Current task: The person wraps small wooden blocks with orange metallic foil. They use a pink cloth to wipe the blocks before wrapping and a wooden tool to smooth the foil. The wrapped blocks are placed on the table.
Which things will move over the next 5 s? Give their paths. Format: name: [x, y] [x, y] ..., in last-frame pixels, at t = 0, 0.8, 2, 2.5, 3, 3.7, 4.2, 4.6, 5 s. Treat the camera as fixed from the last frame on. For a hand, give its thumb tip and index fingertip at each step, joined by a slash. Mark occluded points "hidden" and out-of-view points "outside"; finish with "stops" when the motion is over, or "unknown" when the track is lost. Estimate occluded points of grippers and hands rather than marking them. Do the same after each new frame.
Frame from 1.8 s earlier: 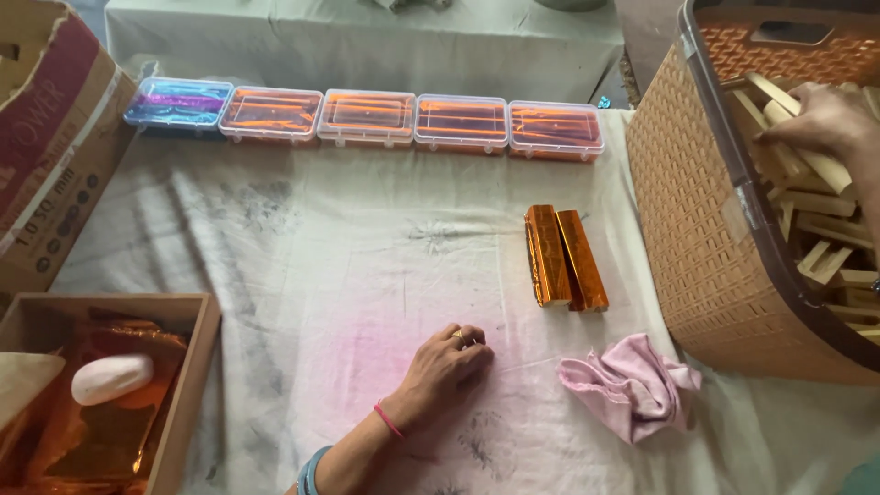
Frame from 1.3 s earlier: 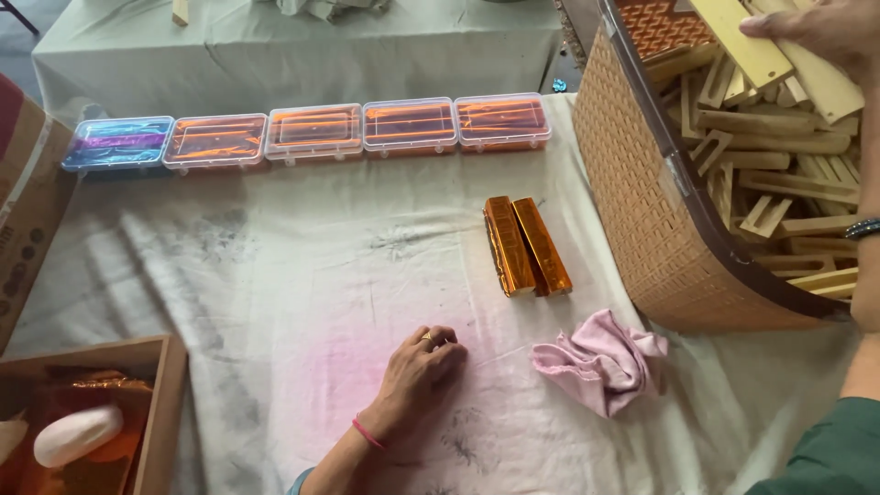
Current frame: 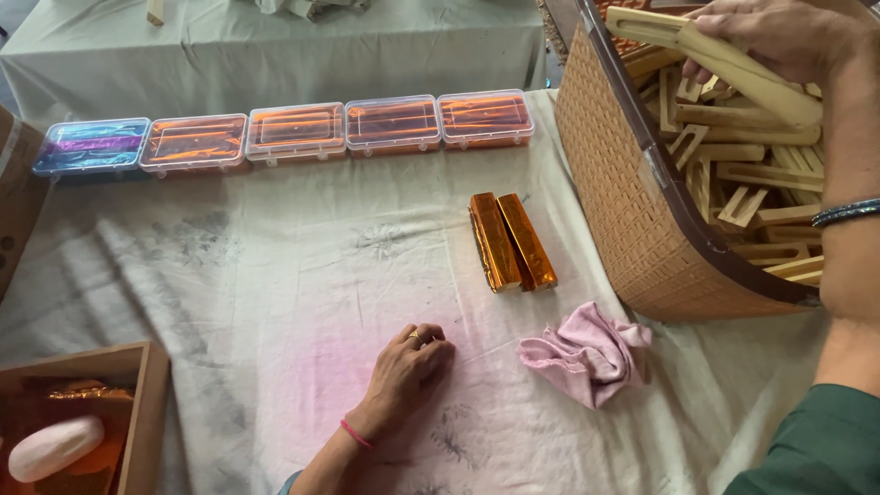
pink cloth: [586, 353] [586, 353] [562, 318] [354, 352] [347, 345] [362, 332] [365, 402] [344, 340] [352, 384]
slotted wooden block: [667, 30] [439, 224] [363, 358] [351, 362] [339, 363] [351, 370] [321, 352] [331, 381] [324, 341]
slotted wooden block: [752, 77] [445, 386] [308, 484] stops
left hand: [446, 360]/[449, 351] [412, 327]/[436, 292] [349, 338]/[365, 309] [335, 341]/[356, 323] [325, 343]/[341, 318] [341, 343]/[362, 331] [296, 334]/[311, 313] [307, 348]/[337, 316] [313, 343]/[310, 307]
right hand: [705, 21]/[685, 34] [443, 232]/[434, 223] [551, 350]/[553, 331] [339, 375]/[345, 354] [325, 370]/[337, 350] [352, 351]/[351, 334] [349, 437]/[347, 421] [328, 382]/[319, 357] [334, 407]/[332, 385]

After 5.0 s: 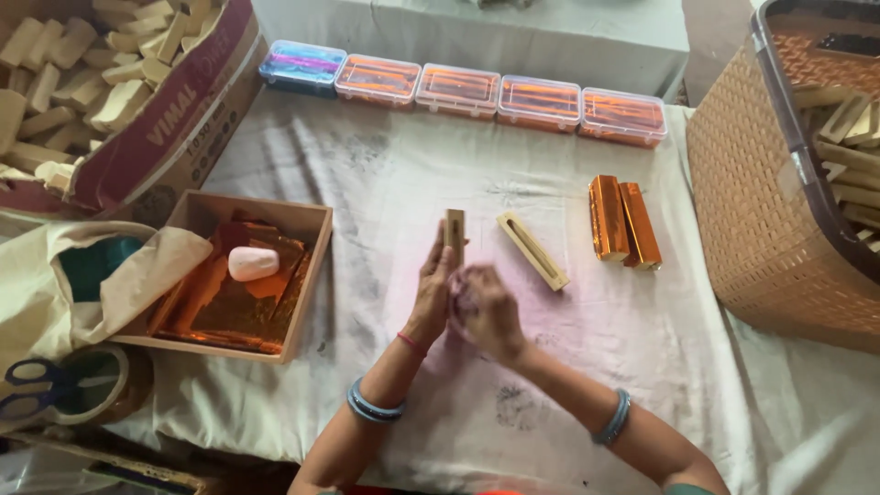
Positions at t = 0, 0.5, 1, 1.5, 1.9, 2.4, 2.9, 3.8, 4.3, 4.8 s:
pink cloth: [463, 296] [456, 277] [441, 254] [456, 302] [450, 223] [485, 220] [456, 284] [561, 265] [585, 264] [590, 266]
slotted wooden block: [454, 250] [452, 247] [435, 240] [438, 255] [454, 280] [447, 252] [452, 244] [421, 245] stops
slotted wooden block: [533, 250] [533, 250] [533, 250] [533, 250] [533, 250] [533, 250] [533, 250] [533, 250] [578, 236] [567, 271]
left hand: [448, 246]/[447, 222] [428, 242]/[473, 243] [415, 238]/[447, 218] [419, 240]/[440, 236] [443, 248]/[462, 251] [441, 244]/[459, 251] [438, 246]/[457, 258] [415, 235]/[413, 223] [521, 223]/[519, 192] [500, 287]/[495, 258]
right hand: [455, 301]/[460, 280] [442, 287]/[442, 260] [441, 266]/[448, 232] [459, 312]/[452, 285] [451, 226]/[457, 206] [488, 208]/[489, 202] [446, 282]/[457, 264] [551, 269]/[558, 263] [579, 264]/[604, 260] [573, 270]/[593, 254]

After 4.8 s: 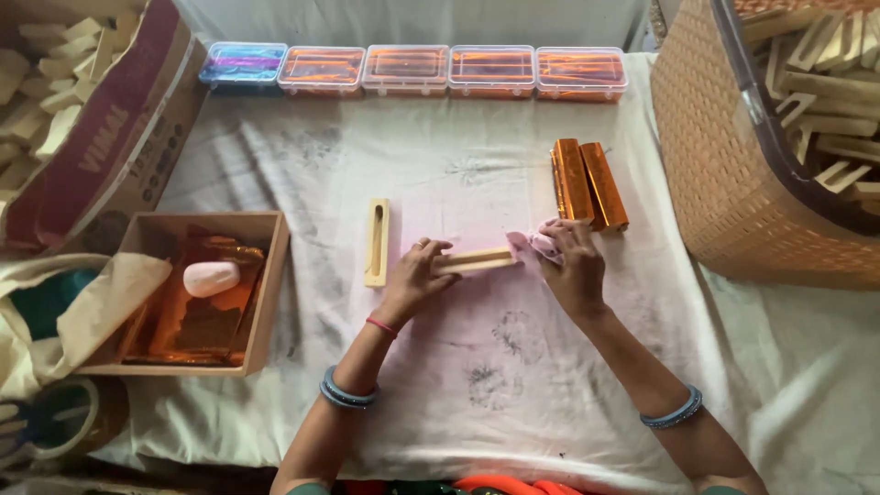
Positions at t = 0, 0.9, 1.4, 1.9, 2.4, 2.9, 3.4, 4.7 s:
pink cloth: [542, 243] [502, 267] [482, 272] [486, 238] [470, 241] [432, 260] [468, 250] [470, 262]
slotted wooden block: [474, 260] [412, 280] [416, 274] [411, 261] [391, 260] [400, 240] [378, 251] [377, 294]
left hand: [458, 274]/[450, 246] [451, 287]/[444, 268] [449, 284]/[443, 265] [427, 248]/[446, 252] [414, 245]/[441, 250] [393, 245]/[428, 235] [428, 257]/[426, 231] [445, 261]/[457, 233]
right hand: [525, 249]/[543, 231] [504, 271]/[494, 263] [493, 271]/[485, 265] [489, 244]/[493, 229] [474, 254]/[474, 227] [432, 279]/[427, 247] [465, 254]/[471, 231] [470, 255]/[479, 220]

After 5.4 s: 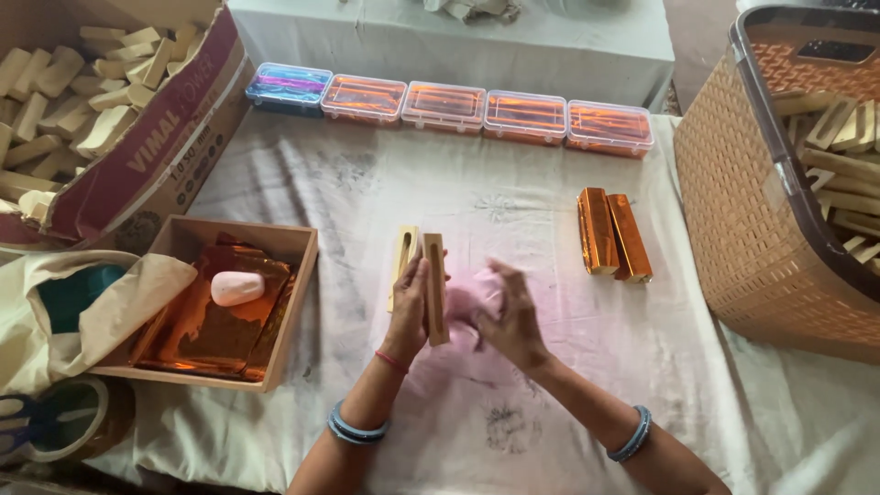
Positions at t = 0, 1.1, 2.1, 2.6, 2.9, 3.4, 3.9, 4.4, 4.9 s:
pink cloth: [472, 300] [523, 273] [463, 319] [496, 281] [475, 301] [510, 278] [521, 266] [482, 285] [529, 339]
slotted wooden block: [436, 289] [497, 297] [467, 266] [477, 269] [485, 275] [495, 291] [513, 280] [481, 276] [489, 272]
left hand: [427, 261]/[438, 244] [488, 297]/[503, 282] [430, 271]/[456, 260] [446, 272]/[469, 260] [444, 279]/[471, 295] [475, 290]/[495, 278] [490, 302]/[485, 273] [448, 276]/[474, 295] [473, 283]/[479, 277]
right hand: [467, 318]/[485, 264] [522, 268]/[529, 249] [471, 327]/[463, 312] [512, 277]/[513, 264] [482, 305]/[477, 284] [513, 275]/[511, 261] [524, 254]/[528, 254] [481, 290]/[479, 262] [517, 352]/[513, 332]

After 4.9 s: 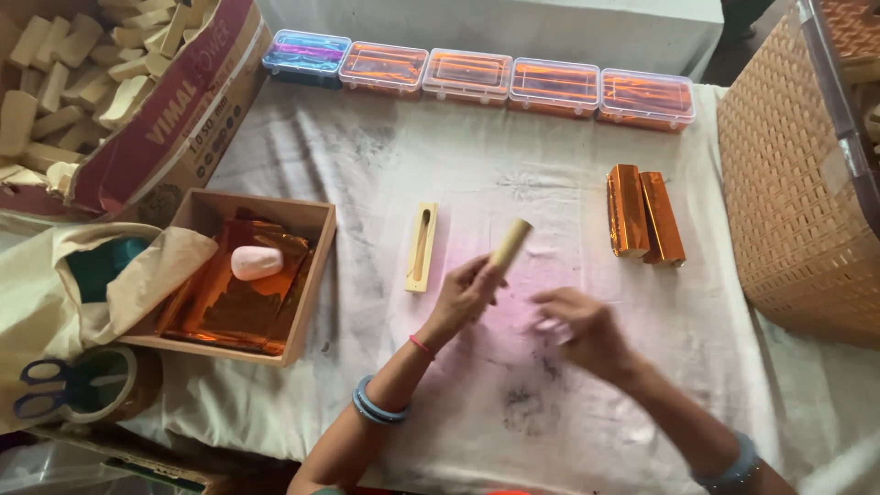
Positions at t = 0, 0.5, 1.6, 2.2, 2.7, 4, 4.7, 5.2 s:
pink cloth: [547, 325] [647, 336] [484, 209] [464, 302] [496, 227] [462, 323] [470, 268] [625, 326]
slotted wooden block: [421, 247] [427, 245] [470, 260] [462, 242] [460, 261] [448, 256] [470, 263] [444, 262]
slotted wooden block: [503, 256] [503, 298] stops
left hand: [491, 265]/[497, 259] [447, 258]/[417, 223] [448, 245]/[479, 269] [438, 243]/[468, 255] [463, 250]/[476, 252] [434, 238]/[460, 255] [451, 247]/[481, 237] [428, 238]/[448, 222]
right hand: [534, 336]/[531, 317] [633, 357]/[656, 302] [469, 212]/[477, 200] [460, 313]/[458, 283] [489, 232]/[501, 215] [470, 330]/[459, 316] [464, 282]/[464, 262] [661, 344]/[659, 306]

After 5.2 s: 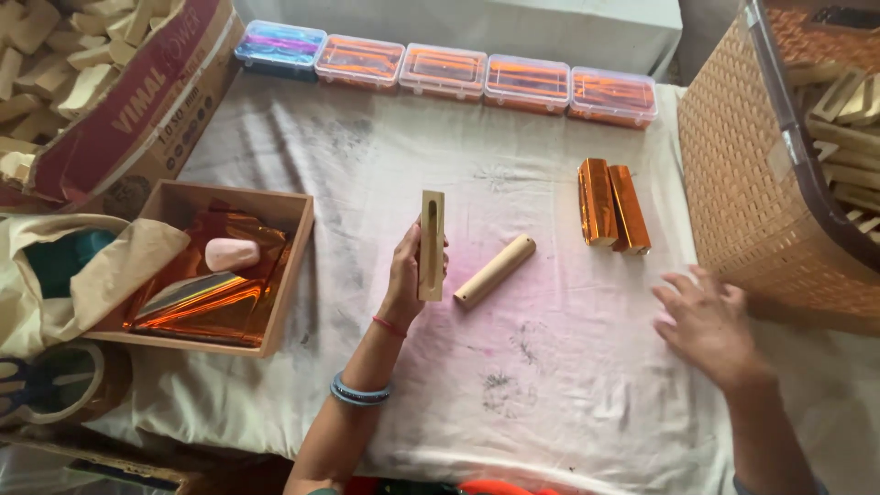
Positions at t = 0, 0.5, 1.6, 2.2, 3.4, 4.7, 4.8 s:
pink cloth: [604, 304] [748, 357] stops
slotted wooden block: [432, 245] [430, 247] [460, 259] [463, 261] [472, 238] [469, 253] [463, 245]
slotted wooden block: [495, 271] [488, 285] [451, 260] [457, 260] [450, 248] [452, 252] [447, 245]
left hand: [414, 224]/[433, 208] [416, 229]/[435, 233] [460, 250]/[471, 231] [460, 249]/[467, 228] [427, 235]/[432, 220] stops
right hand: [637, 323]/[636, 288] [508, 293]/[484, 269] [470, 260]/[471, 232] [470, 267]/[474, 230] [483, 265]/[478, 226] [486, 271]/[483, 247] [487, 262]/[485, 243]

